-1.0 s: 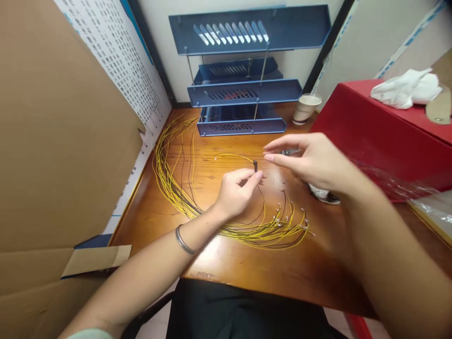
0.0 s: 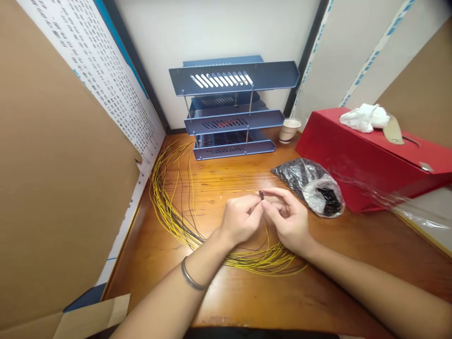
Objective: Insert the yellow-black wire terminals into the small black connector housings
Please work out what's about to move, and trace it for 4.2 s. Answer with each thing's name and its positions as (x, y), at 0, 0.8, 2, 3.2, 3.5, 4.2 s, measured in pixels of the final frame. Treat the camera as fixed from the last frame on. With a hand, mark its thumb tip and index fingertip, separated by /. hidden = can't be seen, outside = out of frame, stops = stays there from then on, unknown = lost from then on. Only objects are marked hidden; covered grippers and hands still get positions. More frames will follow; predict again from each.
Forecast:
yellow-black wire with terminals: (266, 222) (261, 194) (268, 192) stops
small black connector housing: (261, 195) (276, 203) stops
left hand: (263, 204)/(255, 219) (273, 213)/(271, 226) (280, 217)/(279, 228) (277, 218)/(271, 232) (280, 220)/(272, 235) (278, 216)/(272, 231)
right hand: (261, 203)/(259, 194) (273, 210)/(271, 201) (278, 207)/(278, 201) (275, 211)/(274, 205) stops

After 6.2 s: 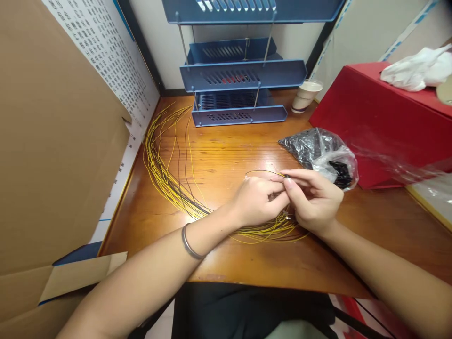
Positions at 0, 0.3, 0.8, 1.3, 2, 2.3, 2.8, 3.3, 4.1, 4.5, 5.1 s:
yellow-black wire with terminals: (271, 171) (273, 169) (272, 169) (273, 167) (273, 166) (273, 166) (273, 167) (265, 174) (265, 166) (271, 163) (278, 178)
small black connector housing: (286, 176) (285, 173) (286, 174) (287, 172) (287, 172) (287, 172) (286, 172) (278, 175) (278, 171) (283, 170) (283, 163)
left hand: (290, 191)/(282, 207) (290, 190)/(286, 203) (289, 188)/(282, 205) (291, 191)/(285, 206) (287, 189)/(280, 206) (288, 189)/(280, 205) (287, 189)/(280, 204) (287, 193)/(284, 204) (284, 184)/(282, 197) (283, 184)/(279, 196) (277, 188)/(263, 204)
right hand: (282, 181)/(280, 173) (282, 179)/(280, 171) (283, 178)/(281, 171) (285, 179)/(282, 171) (283, 177)/(281, 169) (284, 177)/(282, 169) (284, 177)/(281, 170) (278, 180)/(272, 176) (277, 175)/(276, 170) (278, 176)/(280, 170) (279, 166)/(280, 165)

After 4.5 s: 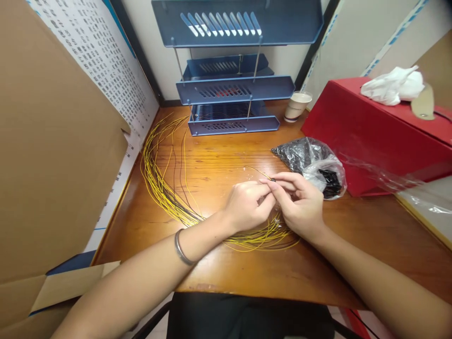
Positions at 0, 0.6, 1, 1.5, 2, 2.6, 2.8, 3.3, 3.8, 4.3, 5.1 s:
yellow-black wire with terminals: (261, 172) (268, 187) (255, 174) (257, 177) (258, 179) (261, 182) (271, 192) (270, 192) (267, 190) (263, 196) (263, 197)
small black connector housing: (273, 179) (271, 173) (263, 178) (265, 181) (265, 183) (267, 184) (275, 177) (271, 181) (270, 183) (265, 184) (266, 183)
left hand: (273, 192)/(270, 205) (267, 197)/(255, 212) (264, 196)/(254, 213) (265, 197)/(256, 212) (266, 199)/(257, 214) (268, 199)/(260, 214) (271, 200)/(252, 217) (271, 198)/(259, 213) (267, 193)/(267, 200) (262, 185)/(262, 184) (264, 183)/(261, 184)

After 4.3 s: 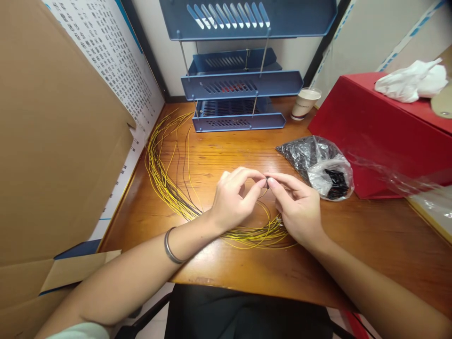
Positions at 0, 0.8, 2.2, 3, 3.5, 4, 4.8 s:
yellow-black wire with terminals: (264, 194) (264, 195) (271, 178) (273, 184) (270, 181) (269, 182) (268, 185)
small black connector housing: (267, 182) (268, 181) (273, 162) (277, 154) (263, 169) (271, 169) (268, 171)
left hand: (264, 183)/(263, 182) (266, 181)/(263, 182) (267, 190)/(261, 205) (271, 193)/(255, 209) (269, 195)/(260, 210) (266, 191)/(256, 210) (272, 191)/(264, 211)
right hand: (267, 181)/(262, 178) (268, 181)/(269, 177) (262, 183)/(262, 181) (277, 170)/(274, 167) (263, 181)/(258, 189) (263, 186)/(254, 190) (270, 178)/(262, 181)

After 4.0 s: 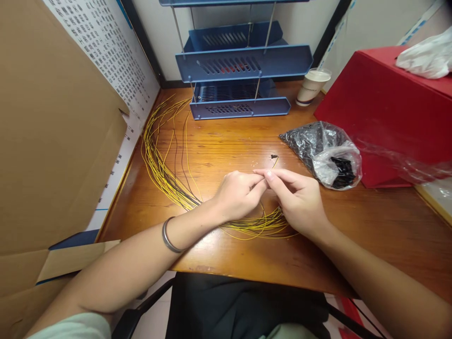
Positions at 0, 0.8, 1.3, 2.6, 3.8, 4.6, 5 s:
yellow-black wire with terminals: (271, 170) (271, 174) (272, 175) (274, 183) (268, 184) (242, 165) (238, 159)
small black connector housing: (274, 156) (271, 159) (269, 160) (263, 163) (261, 156) (264, 157) hidden
left hand: (268, 180)/(257, 199) (275, 180)/(265, 200) (277, 182)/(266, 202) (278, 194)/(267, 207) (280, 171)/(265, 189) (263, 158)/(262, 166) (257, 150)/(264, 166)
right hand: (265, 175)/(256, 179) (273, 166)/(265, 169) (273, 165)/(264, 174) (275, 168)/(260, 178) (270, 172)/(259, 167) (267, 173)/(255, 159) (270, 166)/(262, 160)

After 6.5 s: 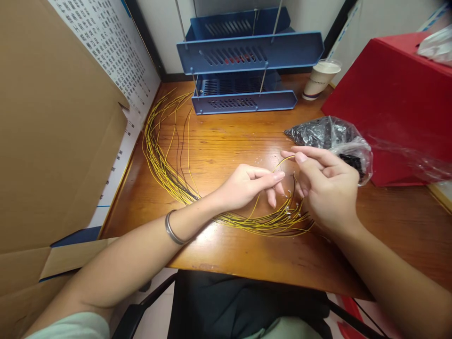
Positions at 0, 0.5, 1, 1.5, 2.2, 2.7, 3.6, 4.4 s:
yellow-black wire with terminals: (278, 164) (277, 179) (276, 172) (277, 171) (274, 161) (273, 182) (271, 184) (269, 192)
left hand: (294, 175)/(282, 198) (290, 189)/(273, 207) (269, 166)/(276, 163) (272, 172)/(263, 185) (269, 169)/(253, 188) (275, 173)/(255, 190) (269, 176)/(252, 186) (275, 179)/(256, 184)
right hand: (296, 154)/(291, 150) (281, 164)/(282, 162) (299, 164)/(302, 157) (293, 160)/(298, 151) (313, 153)/(315, 134) (311, 168)/(313, 197) (309, 154)/(302, 171) (290, 163)/(291, 182)

